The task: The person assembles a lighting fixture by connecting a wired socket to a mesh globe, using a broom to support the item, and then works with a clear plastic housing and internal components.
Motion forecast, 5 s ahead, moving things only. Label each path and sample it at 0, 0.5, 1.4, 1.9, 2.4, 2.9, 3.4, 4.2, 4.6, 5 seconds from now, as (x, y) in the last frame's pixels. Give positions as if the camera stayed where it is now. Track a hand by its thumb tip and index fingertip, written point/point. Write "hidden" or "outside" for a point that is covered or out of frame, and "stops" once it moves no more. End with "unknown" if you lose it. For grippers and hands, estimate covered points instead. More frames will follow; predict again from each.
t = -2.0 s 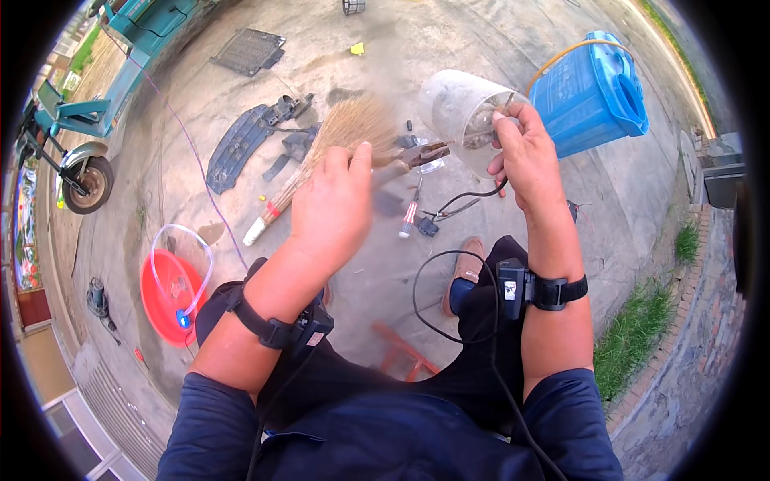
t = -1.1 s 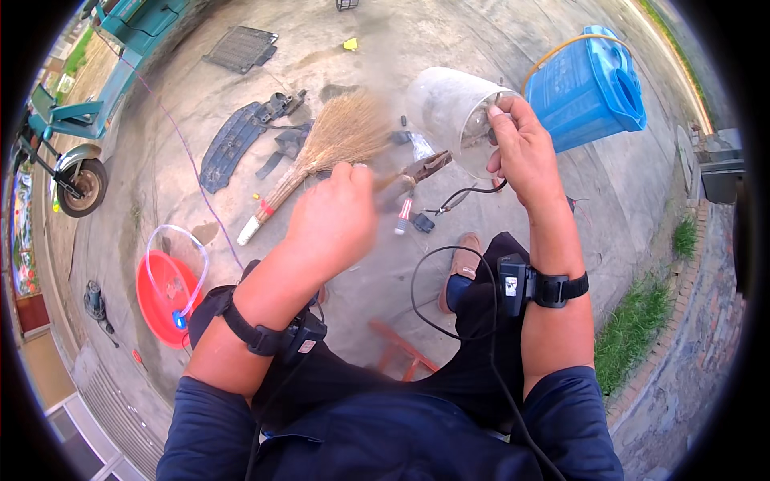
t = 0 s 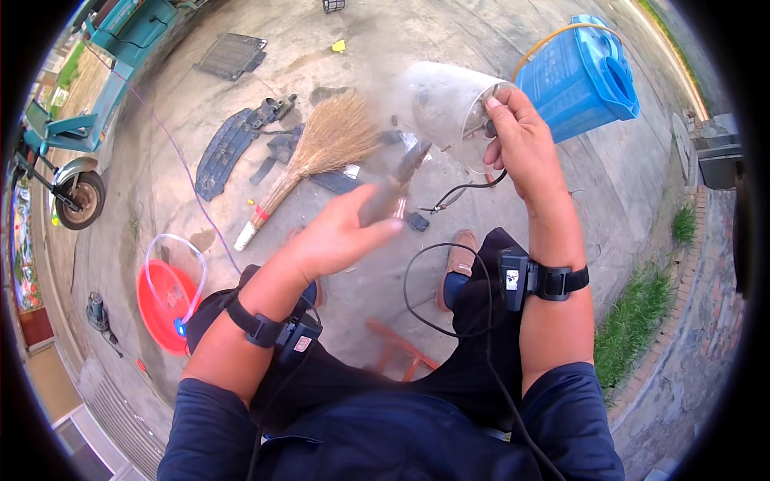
translucent cylindrical lamp with socket and cord: (455, 111) (453, 112) (395, 128) (392, 127) (396, 127) (399, 124) (397, 124) (401, 120) stops
rusty pliers: (395, 184) (378, 240) hidden hidden hidden hidden hidden hidden hidden hidden
left hand: (398, 224)/(392, 205) (377, 245)/(357, 234) (385, 177)/(377, 172) (389, 172)/(380, 185) (389, 173)/(377, 171) (389, 169)/(377, 174) (382, 163)/(388, 187) (389, 171)/(384, 174) (388, 170)/(380, 171) (384, 171)/(380, 165)
right hand: (490, 100)/(481, 103) (487, 102)/(480, 106) (437, 120)/(429, 124) stops

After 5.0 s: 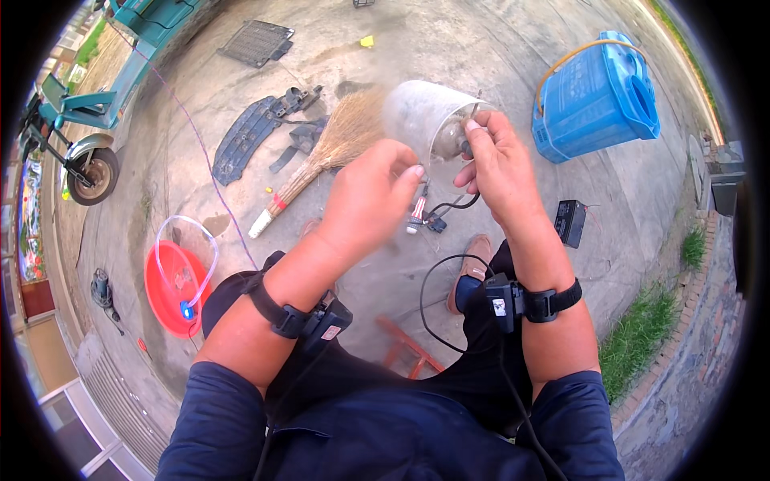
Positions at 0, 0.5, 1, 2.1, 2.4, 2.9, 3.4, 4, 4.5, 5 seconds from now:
translucent cylindrical lamp with socket and cord: (434, 121) (436, 121) (470, 107) (422, 166) (414, 190) (416, 194) (415, 182) (411, 194) (412, 199) (407, 203)
thin metal rod: hidden (417, 165) (387, 141) hidden hidden hidden hidden hidden hidden hidden
left hand: (411, 171)/(407, 164) (401, 167)/(397, 163) (355, 146)/(358, 147) (387, 160)/(389, 141) (395, 187)/(398, 176) (401, 184)/(388, 184) (405, 163)/(388, 169) (403, 170)/(387, 172) (402, 171)/(395, 162) (401, 168)/(394, 163)
right hand: (469, 124)/(463, 125) (472, 122)/(463, 121) (509, 109)/(498, 110) (449, 171)/(449, 168) (438, 198)/(437, 191) (429, 205)/(427, 196) (438, 184)/(436, 175) (435, 187)/(431, 177) (434, 182)/(434, 180) (432, 181)/(432, 178)

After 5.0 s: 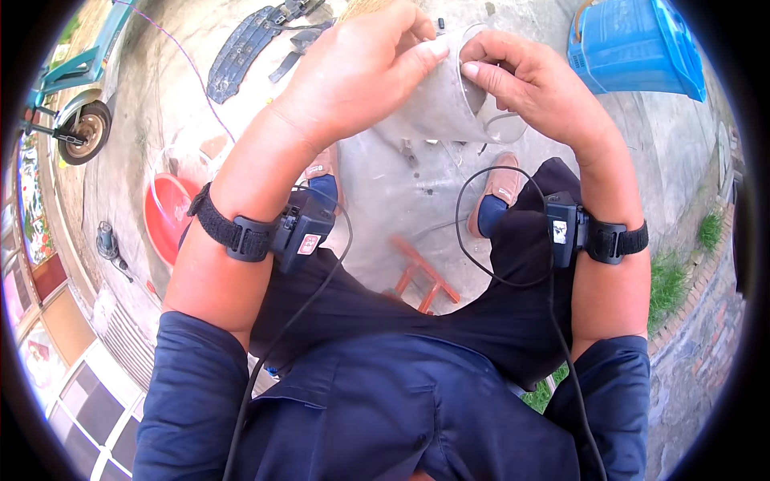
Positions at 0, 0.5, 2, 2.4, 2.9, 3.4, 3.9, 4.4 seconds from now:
translucent cylindrical lamp with socket and cord: (436, 96) (434, 89) outside outside (482, 10) (519, 3) (508, 11) (464, 53)
left hand: (429, 51)/(419, 46) (403, 18)/(385, 50) (383, 18)/(402, 20) (404, 31)/(408, 11) (434, 73)/(434, 41) (405, 42)/(419, 38) (381, 39)/(374, 43) (410, 35)/(408, 18)
right hand: (468, 72)/(467, 71) (474, 72)/(472, 68) (539, 20)/(528, 2) outside/(518, 5) (550, 8)/(511, 3) (578, 8)/outside (578, 5)/outside (504, 29)/(497, 33)

